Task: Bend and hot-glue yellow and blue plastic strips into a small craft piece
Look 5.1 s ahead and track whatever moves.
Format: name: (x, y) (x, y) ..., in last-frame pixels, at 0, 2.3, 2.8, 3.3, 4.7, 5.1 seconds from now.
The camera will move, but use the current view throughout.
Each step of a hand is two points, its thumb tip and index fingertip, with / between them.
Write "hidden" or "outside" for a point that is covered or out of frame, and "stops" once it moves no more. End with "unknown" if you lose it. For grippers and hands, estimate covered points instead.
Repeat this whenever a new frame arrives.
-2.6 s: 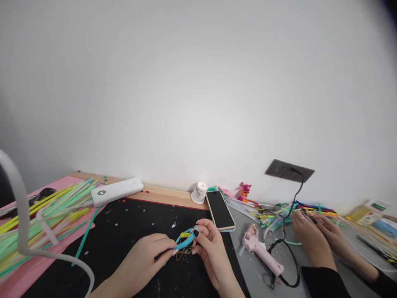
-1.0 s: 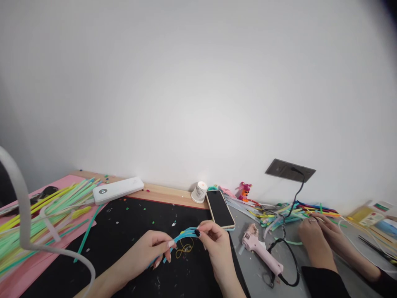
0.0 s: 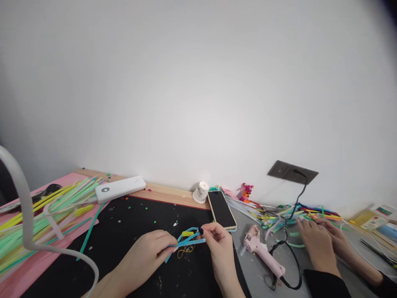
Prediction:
curved blue strip bundle: (182, 243) (178, 236) (180, 239) (179, 236) (170, 219) (170, 219)
pink hot glue gun: (261, 250) (210, 219) (205, 227) (203, 227) (199, 232) (199, 232)
left hand: (175, 246)/(179, 252) (173, 235)/(171, 249) (176, 239)/(176, 252) (174, 235)/(178, 244) (169, 221)/(171, 230) (169, 222)/(171, 229)
right hand: (201, 229)/(203, 230) (202, 226)/(202, 219) (197, 235)/(195, 220) (195, 235)/(192, 229) (188, 240)/(186, 244) (188, 239)/(186, 239)

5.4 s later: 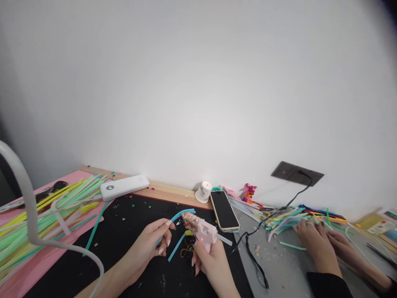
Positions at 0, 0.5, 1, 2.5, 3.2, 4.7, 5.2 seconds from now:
left hand: (173, 221)/(175, 227) (172, 220)/(174, 227) (171, 219)/(174, 226) (169, 220)/(170, 225) (169, 218)/(170, 223) stops
right hand: (192, 238)/(189, 236) (193, 237)/(192, 236) (195, 236)/(192, 234) (195, 237)/(191, 238) (195, 237)/(192, 232) (198, 237)/(195, 227) (197, 234)/(196, 222)

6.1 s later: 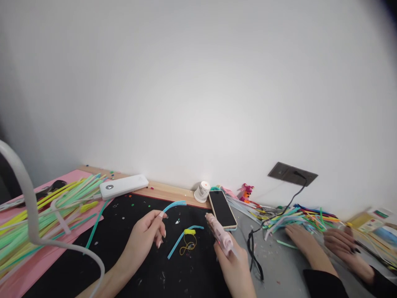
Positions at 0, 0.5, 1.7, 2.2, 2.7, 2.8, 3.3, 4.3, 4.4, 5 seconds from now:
curved blue strip bundle: (166, 209) (168, 209) (169, 210) (168, 207) (175, 201) (177, 202) (182, 215) (179, 223) stops
pink hot glue gun: (220, 234) (248, 251) (245, 236) stops
left hand: (165, 214)/(167, 216) (166, 214)/(168, 219) (166, 213)/(169, 218) (166, 210)/(167, 215) (174, 203)/(174, 210) (175, 204)/(175, 211) (178, 217)/(178, 227) (182, 223)/(185, 229) (183, 222)/(186, 231) (182, 225)/(185, 233)
right hand: (218, 241)/(214, 237) (256, 264)/(253, 248) unknown

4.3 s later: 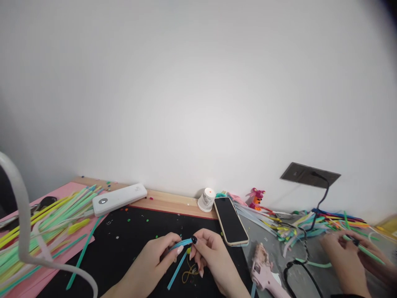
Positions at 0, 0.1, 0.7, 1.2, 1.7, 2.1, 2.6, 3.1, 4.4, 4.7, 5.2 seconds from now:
left hand: (182, 246)/(186, 253) (183, 246)/(187, 256) (182, 249)/(186, 260) (181, 239)/(180, 249) (182, 240)/(182, 253) (182, 239)/(181, 250) (181, 240)/(181, 250) (183, 250)/(185, 260) (179, 256)/(187, 258) stops
right hand: (193, 235)/(193, 243) (191, 238)/(191, 244) (194, 241)/(190, 240) (197, 246)/(194, 233) (196, 245)/(194, 239) (197, 248)/(193, 237) (198, 242)/(195, 235) (195, 236)/(192, 251) (192, 255)/(190, 231) (193, 251)/(189, 241) (197, 240)/(195, 227)

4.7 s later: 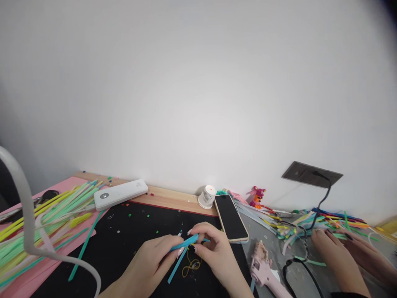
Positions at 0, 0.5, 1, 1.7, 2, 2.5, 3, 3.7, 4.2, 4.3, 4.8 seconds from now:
curved blue strip bundle: (181, 245) (181, 244) (181, 243) (175, 237) (175, 238) (173, 247) (170, 254) stops
left hand: (180, 250)/(188, 252) (179, 250)/(187, 247) (177, 250)/(187, 241) (178, 233)/(184, 235) (181, 233)/(184, 239) (185, 236)/(189, 243) (185, 238)/(189, 243) (183, 232)/(188, 241) (182, 234)/(188, 241) (182, 234)/(188, 242) (180, 233)/(183, 241)
right hand: (193, 246)/(190, 236) (198, 235)/(196, 222) (208, 224)/(203, 224) (208, 223)/(208, 239) (197, 242)/(193, 225) (195, 245)/(190, 237) (194, 246)/(188, 244) (192, 246)/(186, 243) (191, 245)/(186, 246) (190, 245)/(186, 246) (193, 243)/(188, 246)

